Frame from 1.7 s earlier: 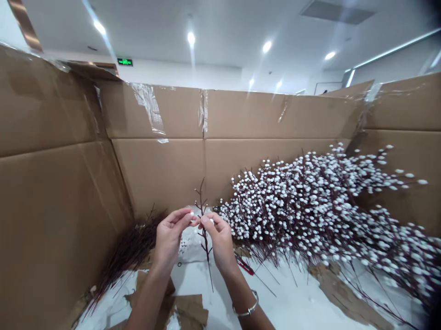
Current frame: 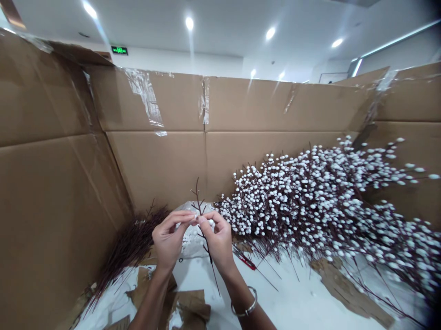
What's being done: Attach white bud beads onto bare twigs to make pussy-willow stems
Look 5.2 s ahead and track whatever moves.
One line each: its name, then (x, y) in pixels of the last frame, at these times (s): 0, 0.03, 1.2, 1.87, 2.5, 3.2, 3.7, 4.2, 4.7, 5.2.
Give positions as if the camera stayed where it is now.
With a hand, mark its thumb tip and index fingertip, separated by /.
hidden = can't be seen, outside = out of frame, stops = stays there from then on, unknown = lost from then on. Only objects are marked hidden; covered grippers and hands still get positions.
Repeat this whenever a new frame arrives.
bare dark brown twig: (205, 233) (205, 233) (204, 232) (204, 225) (201, 224) (200, 232) stops
left hand: (192, 219)/(193, 219) (192, 219)/(193, 219) (195, 218)/(194, 218) (197, 218)/(197, 215) (194, 212)/(192, 210) (195, 215)/(192, 212) (195, 215)/(194, 213) stops
right hand: (201, 217)/(197, 224) (201, 217)/(198, 223) (200, 215)/(197, 223) (207, 211)/(204, 214) (202, 215)/(200, 218) (198, 220)/(197, 227) stops

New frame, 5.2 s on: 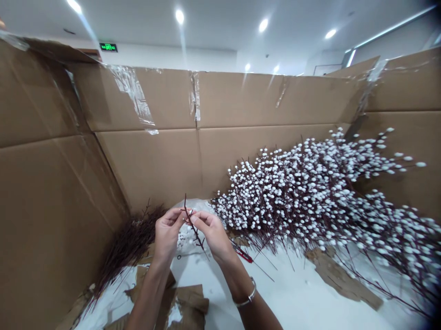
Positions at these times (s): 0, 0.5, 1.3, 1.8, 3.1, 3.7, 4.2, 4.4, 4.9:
bare dark brown twig: (193, 226) (189, 225) (187, 225) (190, 225) (201, 224) (210, 222) stops
white bud bead: (188, 212) (186, 211) (185, 212) (186, 211) (197, 216) hidden hidden hidden hidden
left hand: (189, 213)/(188, 212) (186, 213)/(185, 211) (185, 214)/(184, 213) (185, 212)/(185, 211) (203, 218)/(201, 218) (188, 224)/(188, 230) (188, 236)/(187, 238) (192, 236)/(189, 233) (185, 234)/(188, 235)
right hand: (190, 217)/(191, 224) (188, 216)/(186, 222) (187, 218)/(183, 221) (189, 216)/(187, 221) (203, 209)/(198, 203) (212, 205)/(210, 208) (209, 206)/(206, 210) stops

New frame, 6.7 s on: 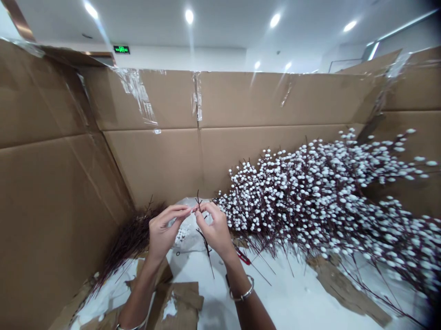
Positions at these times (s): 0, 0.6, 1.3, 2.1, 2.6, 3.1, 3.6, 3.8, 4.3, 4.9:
bare dark brown twig: (203, 235) (199, 220) (196, 229) (197, 244) (202, 248) (202, 248) (202, 249) (202, 249) (201, 249) (196, 249)
white bud bead: (192, 210) (191, 208) (189, 209) (185, 217) (186, 221) (186, 222) (185, 223) stops
left hand: (186, 215)/(192, 212) (187, 213)/(191, 211) (181, 208)/(180, 204) (186, 211)/(181, 210) (184, 216)/(181, 217) (185, 217)/(182, 219) (184, 218)/(181, 219) stops
right hand: (198, 213)/(195, 216) (197, 211)/(192, 214) (194, 211)/(191, 214) (188, 217)/(190, 225) (189, 219)/(193, 228) (188, 220)/(189, 226) (189, 222)/(190, 229) (189, 223)/(190, 229) (187, 222)/(190, 230) (185, 222)/(186, 229)

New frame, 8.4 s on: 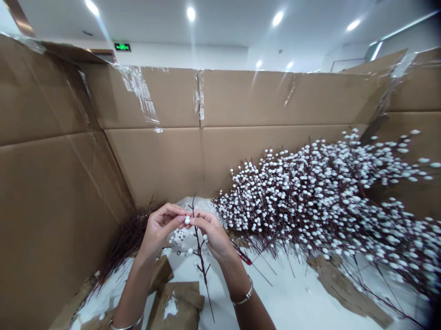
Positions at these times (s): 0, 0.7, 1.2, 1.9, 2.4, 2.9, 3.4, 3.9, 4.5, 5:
bare dark brown twig: (200, 248) (196, 248) (193, 250) (193, 252) (191, 252) (193, 236) (194, 230) (200, 226) (208, 226) (211, 225)
white bud bead: (187, 220) (185, 220) (184, 221) (182, 225) (181, 226) (187, 217) (185, 215) (192, 214) (201, 211) (206, 210)
left hand: (184, 217)/(183, 216) (183, 216)/(182, 214) (182, 218)/(179, 217) (179, 222)/(177, 223) (178, 222)/(177, 223) (175, 217)/(180, 211) (183, 218)/(184, 217) (185, 216)/(187, 216) (191, 231)/(195, 231) (187, 234)/(188, 233)
right hand: (189, 219)/(193, 226) (186, 218)/(189, 226) (186, 220)/(187, 227) (185, 223)/(187, 231) (184, 222)/(185, 229) (192, 216)/(189, 221) (193, 215)/(191, 206) (199, 208)/(194, 206) (209, 204)/(204, 205) (212, 203)/(208, 203)

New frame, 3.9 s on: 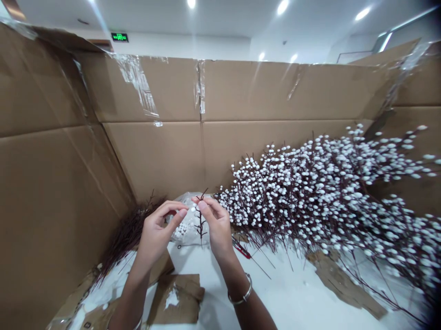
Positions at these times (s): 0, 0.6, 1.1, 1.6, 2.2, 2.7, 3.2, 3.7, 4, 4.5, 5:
bare dark brown twig: (201, 221) (209, 221) (212, 220) (208, 223) (193, 217) stops
white bud bead: (193, 209) (202, 206) (207, 205) (200, 209) hidden hidden hidden hidden hidden hidden hidden
left hand: (185, 211)/(187, 211) (191, 225)/(195, 225) (188, 228)/(189, 228) (188, 205)/(188, 203) (178, 202)/(177, 197) (180, 202)/(179, 197) (181, 204)/(179, 198) (181, 205)/(178, 200) (181, 206)/(178, 201) stops
right hand: (200, 203)/(195, 201) (210, 200)/(204, 200) (213, 198)/(209, 198) (206, 201)/(200, 203) (191, 210)/(186, 211) (189, 211)/(185, 212) (189, 212)/(187, 216) stops

